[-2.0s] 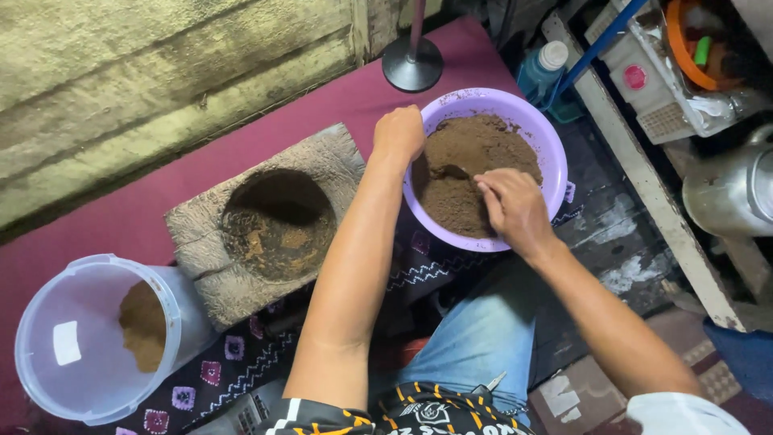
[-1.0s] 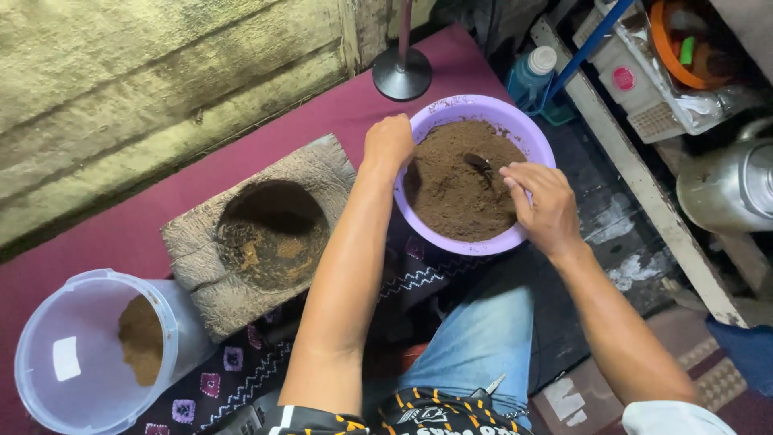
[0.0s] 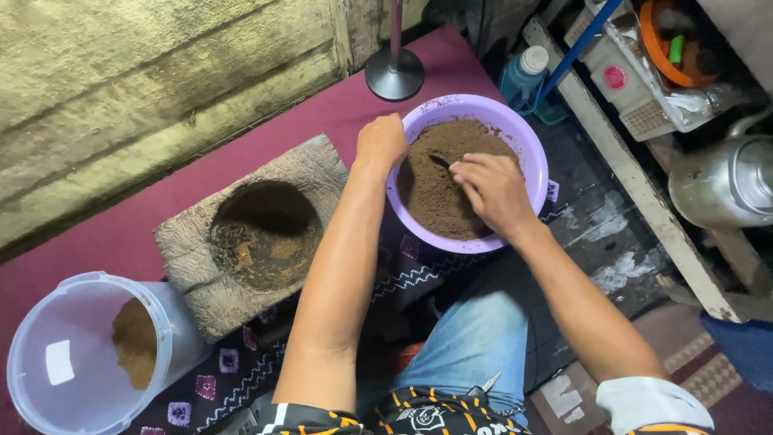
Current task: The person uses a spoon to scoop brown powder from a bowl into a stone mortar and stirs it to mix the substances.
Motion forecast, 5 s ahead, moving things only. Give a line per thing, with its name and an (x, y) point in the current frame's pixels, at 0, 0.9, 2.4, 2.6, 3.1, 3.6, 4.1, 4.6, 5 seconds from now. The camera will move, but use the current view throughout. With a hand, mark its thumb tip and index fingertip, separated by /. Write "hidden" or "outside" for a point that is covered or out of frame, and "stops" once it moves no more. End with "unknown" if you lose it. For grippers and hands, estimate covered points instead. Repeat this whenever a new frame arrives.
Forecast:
metal spoon: (448, 166) (480, 203) (479, 219) (495, 207) (449, 189) (444, 189) (466, 201) (490, 185) (471, 190)
right hand: (457, 177)/(453, 172) (490, 213)/(486, 208) (491, 235)/(486, 229) (513, 225)/(505, 219) (462, 206)/(459, 204) (453, 208)/(446, 202) (481, 213)/(475, 208) (504, 196)/(499, 193) (478, 209)/(474, 202)

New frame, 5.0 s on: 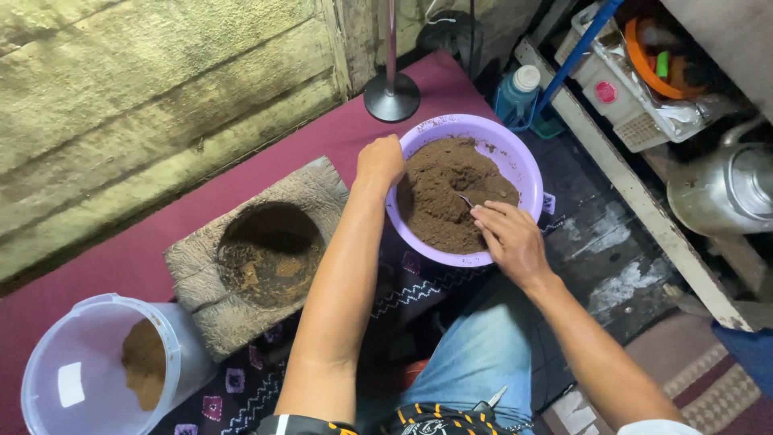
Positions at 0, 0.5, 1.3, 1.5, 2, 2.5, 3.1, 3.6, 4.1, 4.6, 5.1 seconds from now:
metal spoon: (469, 204) (462, 195) (459, 227) (517, 228) (478, 225) (450, 244) (486, 207) (490, 204) (481, 155) (422, 203) (440, 221)
right hand: (476, 223)/(472, 216) (481, 208)/(475, 208) (471, 239)/(467, 234) (527, 229)/(526, 229) (489, 236)/(482, 233) (461, 256)/(458, 252) (493, 214)/(487, 212) (505, 229)/(497, 220) (490, 170)/(483, 169) (438, 226)/(431, 221) (453, 246)/(447, 230)

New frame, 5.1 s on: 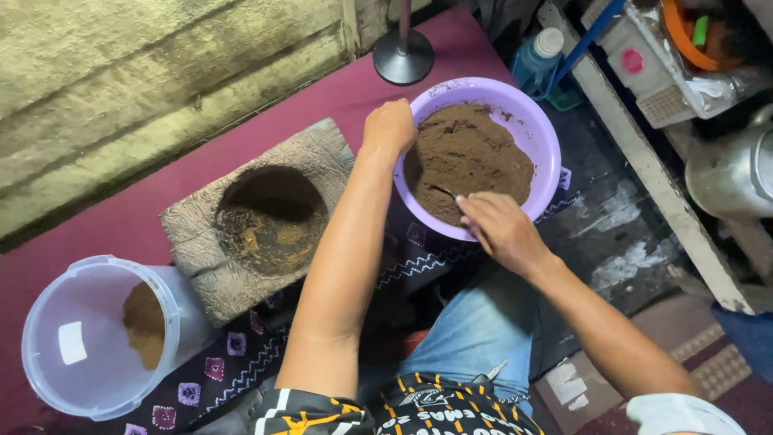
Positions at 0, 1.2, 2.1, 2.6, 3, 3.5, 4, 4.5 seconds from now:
metal spoon: (452, 193) (466, 211) (493, 116) (493, 183) (511, 173) (501, 176) (493, 180) (454, 177)
right hand: (464, 220)/(459, 203) (478, 226)/(475, 220) (504, 131)/(500, 131) (510, 203)/(503, 198) (528, 185)/(523, 183) (515, 186)/(510, 184) (507, 193)/(501, 185) (469, 198)/(462, 193)

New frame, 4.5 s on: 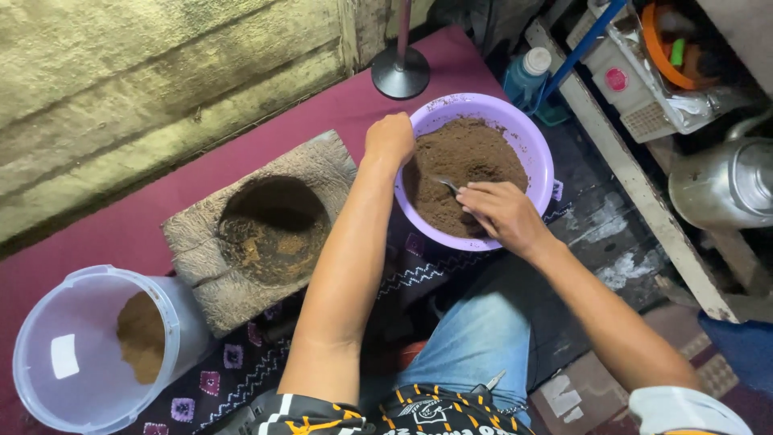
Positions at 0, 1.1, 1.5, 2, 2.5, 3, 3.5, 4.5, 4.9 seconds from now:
metal spoon: (452, 186) (432, 160) (450, 200) (442, 194) (509, 208) (524, 196) (486, 202) (482, 162) (461, 212)
right hand: (466, 206)/(459, 202) (441, 177)/(436, 174) (460, 225)/(457, 211) (450, 204)/(449, 200) (521, 201)/(514, 203) (534, 183)/(535, 190) (498, 217)/(491, 207) (490, 173)/(487, 170) (470, 224)/(467, 220)

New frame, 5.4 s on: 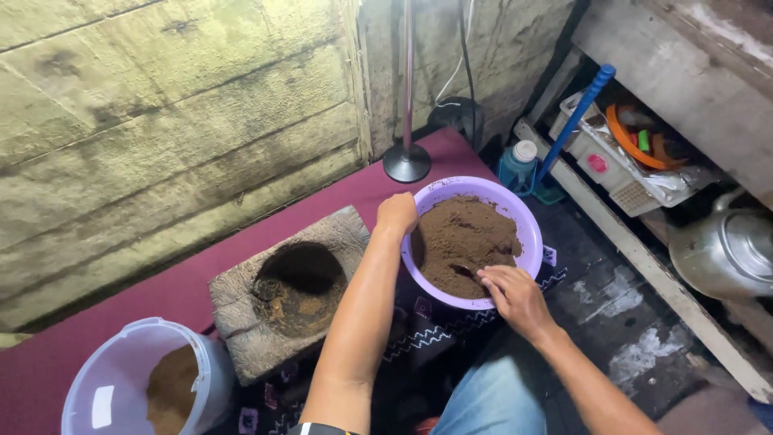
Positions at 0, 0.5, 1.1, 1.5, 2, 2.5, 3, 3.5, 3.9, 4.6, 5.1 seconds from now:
metal spoon: (472, 272) (505, 267) (510, 220) (474, 236) (509, 224) (481, 257) (473, 288) (516, 261) (474, 256) (479, 248) (481, 244)
right hand: (484, 281)/(479, 277) (512, 259)/(507, 260) (518, 223)/(518, 225) (483, 254)/(475, 247) (514, 230)/(515, 231) (495, 269)/(490, 264) (488, 301)/(483, 297) (523, 255)/(526, 259) (486, 267)/(480, 262) (485, 265)/(481, 257) (493, 256)/(487, 251)

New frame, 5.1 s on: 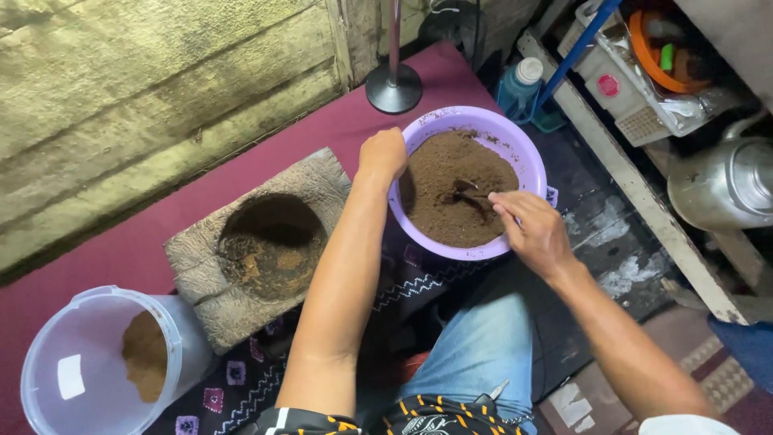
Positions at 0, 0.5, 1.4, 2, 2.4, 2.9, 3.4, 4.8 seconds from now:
metal spoon: (482, 193) (479, 209) (500, 157) (498, 158) (465, 190) (464, 184) (459, 208) (484, 190)
right hand: (494, 208)/(489, 202) (495, 231)/(489, 223) (512, 168)/(507, 166) (506, 161)/(505, 160) (471, 203)/(468, 198) (471, 190)/(469, 189) (471, 219)/(465, 216) (489, 205)/(486, 192)

